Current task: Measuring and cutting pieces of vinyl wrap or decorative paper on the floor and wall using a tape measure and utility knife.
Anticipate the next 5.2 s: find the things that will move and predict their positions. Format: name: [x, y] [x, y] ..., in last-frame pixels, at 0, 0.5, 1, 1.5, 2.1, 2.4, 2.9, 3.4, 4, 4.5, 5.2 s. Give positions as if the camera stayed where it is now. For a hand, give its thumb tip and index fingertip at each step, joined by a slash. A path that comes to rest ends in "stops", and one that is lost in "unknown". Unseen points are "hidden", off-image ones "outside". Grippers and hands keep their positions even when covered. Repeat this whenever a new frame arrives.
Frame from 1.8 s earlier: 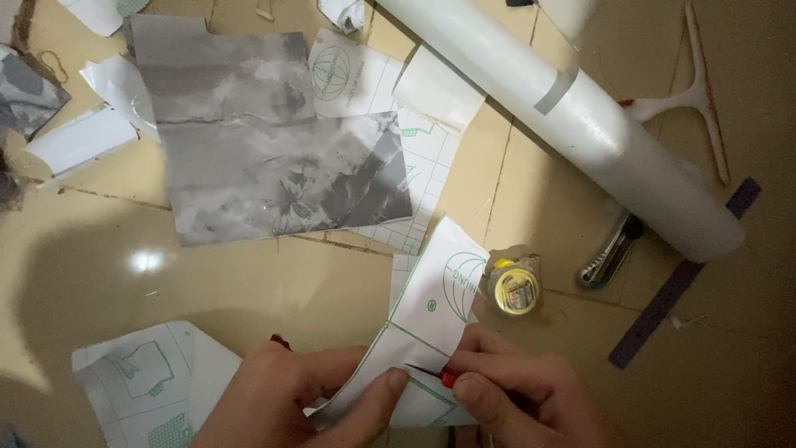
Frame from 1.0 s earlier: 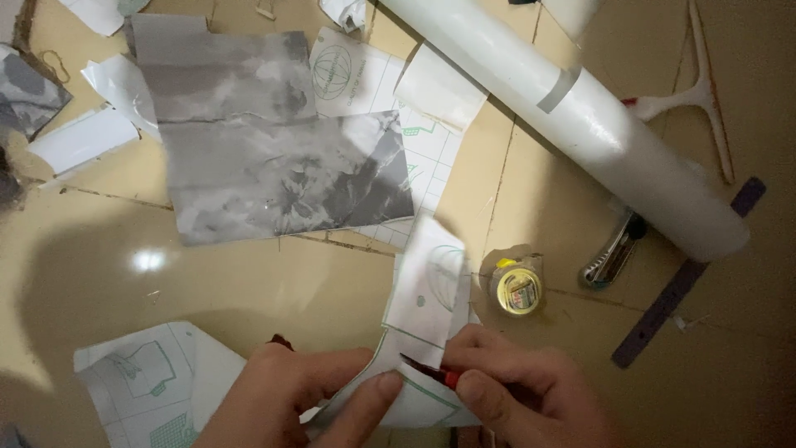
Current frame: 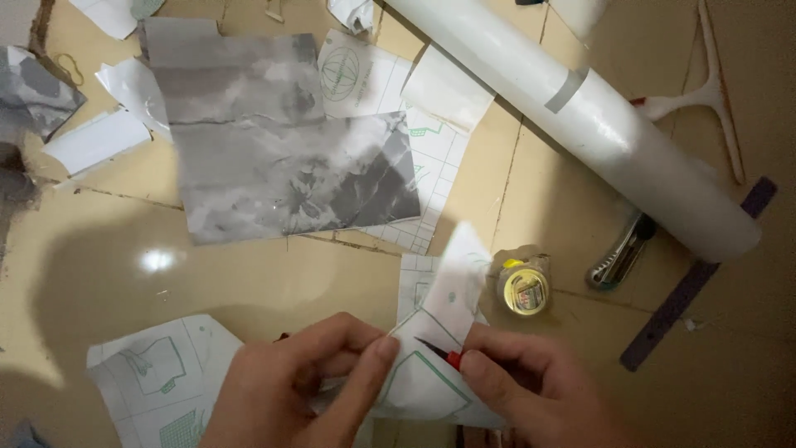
long strip of vinyl wrap with green-printed white backing: [413, 392] [421, 400] [429, 405] [431, 410] [433, 410] [432, 413] [429, 405] [296, 321] [249, 295] [201, 297] [201, 297]
red thread snips: [454, 360] [450, 360] [459, 366] [454, 371] [455, 370] [452, 370] [447, 353] [508, 249] [483, 215] stops
yellow tape measure: [524, 287] [524, 287] [524, 287] [524, 287] [524, 287] [524, 287] [524, 287] [524, 287] [524, 287] [524, 287] outside
small rectangular white vinyl offcut: [456, 286] [477, 288] [489, 300] [491, 311] [490, 319] [488, 319] [446, 236] stops
left hand: [388, 362]/[390, 375] [395, 372]/[392, 382] [407, 379]/[400, 382] [405, 387]/[392, 393] [409, 387]/[396, 400] [407, 393]/[397, 400] [389, 373]/[381, 368] [321, 226]/[320, 183] [288, 323]/[280, 265] [236, 297]/[231, 313] [355, 381]/[366, 368]
right hand: [476, 368]/[448, 355] [469, 377]/[447, 348] [479, 386]/[453, 348] [470, 390]/[441, 353] [472, 386]/[448, 359] [468, 388]/[445, 361] [468, 359]/[443, 348] [506, 258]/[501, 248] [455, 248]/[433, 218] [533, 258]/[535, 238] [418, 442]/[369, 366]

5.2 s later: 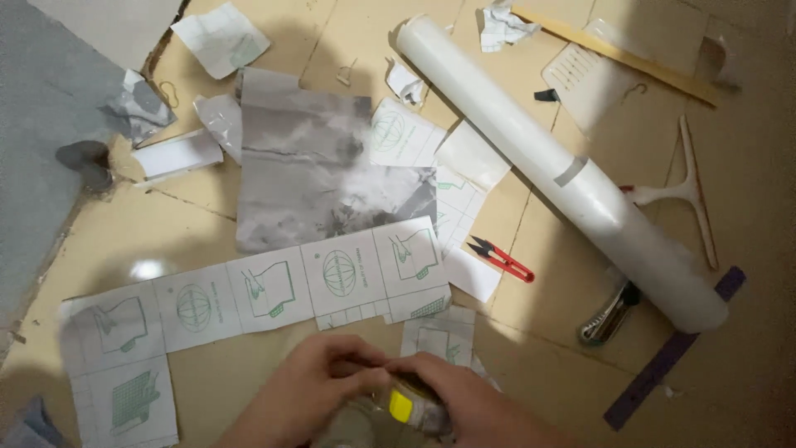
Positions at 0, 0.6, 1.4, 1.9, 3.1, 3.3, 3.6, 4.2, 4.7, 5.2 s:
yellow tape measure: [414, 407] [469, 357] [471, 228] [460, 234] stops
left hand: [377, 384]/[386, 376] [337, 339]/[346, 355] [345, 301]/[352, 255] [338, 300]/[362, 252] [339, 300]/[362, 249] [339, 300]/[363, 250] [343, 299]/[362, 249] stops
right hand: [428, 446]/[390, 372] [463, 365]/[444, 352] [468, 228]/[470, 226] [460, 235]/[466, 237] [462, 235]/[467, 232] stops

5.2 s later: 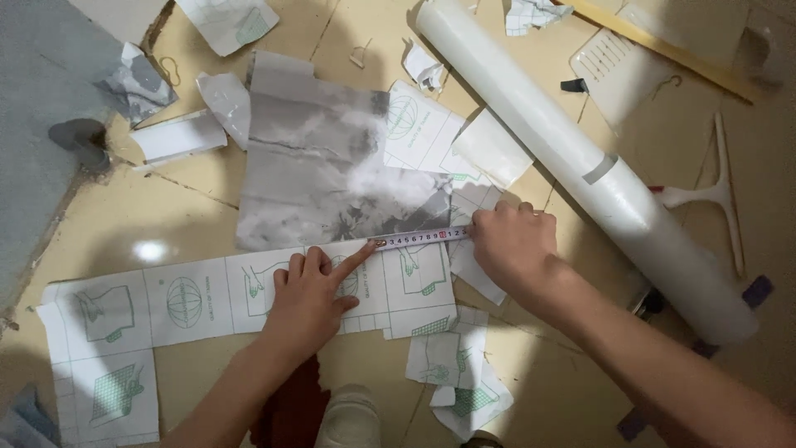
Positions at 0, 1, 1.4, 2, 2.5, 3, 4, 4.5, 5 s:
left hand: [353, 295]/[371, 244] [310, 285]/[366, 252] [317, 279]/[364, 251] [333, 281]/[365, 252] stops

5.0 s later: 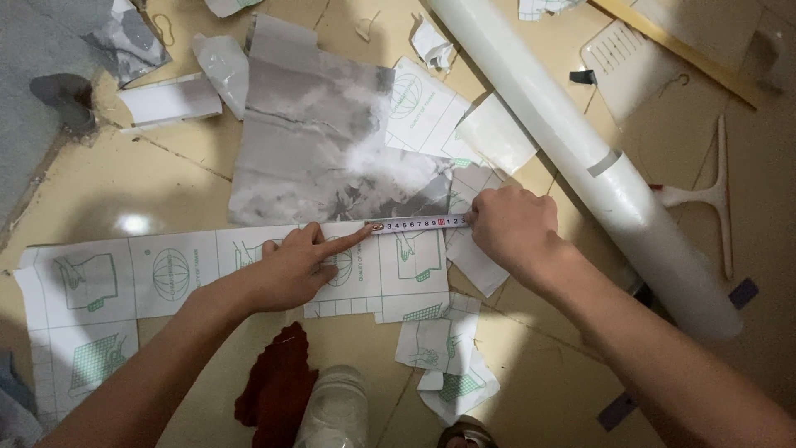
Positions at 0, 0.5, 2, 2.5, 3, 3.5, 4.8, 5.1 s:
yellow tape measure: [479, 219] [480, 219] [479, 221] [478, 220] [484, 318] [380, 366] [379, 376] [375, 377]
left hand: [332, 266]/[365, 229] [334, 266]/[365, 230] [346, 227]/[345, 238] stops
right hand: [479, 217]/[486, 219] [480, 216]/[487, 220] [480, 220]/[486, 223] [483, 218]/[489, 224] [479, 327]/[484, 335] [400, 321]/[400, 329] [386, 331]/[386, 340] [384, 329]/[382, 341]

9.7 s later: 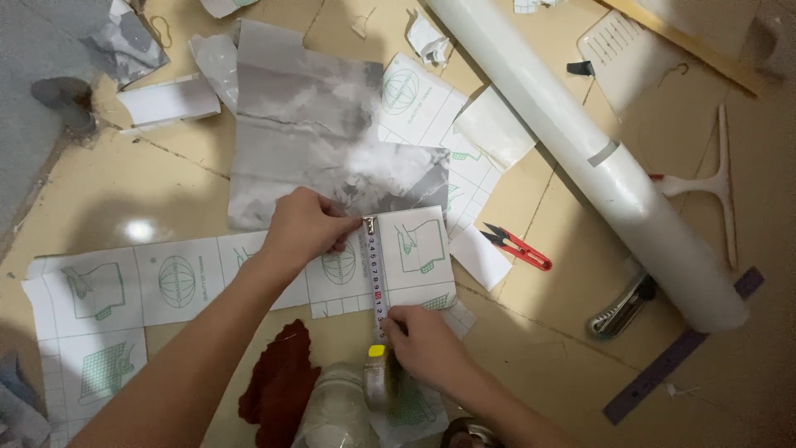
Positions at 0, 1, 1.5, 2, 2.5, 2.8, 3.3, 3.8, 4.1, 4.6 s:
yellow tape measure: [377, 373] [497, 318] [501, 234] [483, 217] [481, 215] stops
right hand: [388, 326]/[387, 340] [501, 277]/[479, 275] [492, 233]/[491, 236] [479, 216]/[477, 216] [479, 211]/[476, 214] [478, 208]/[473, 205] [477, 211]/[471, 206] [473, 215]/[468, 208] [473, 215]/[471, 212] [477, 213]/[476, 210]

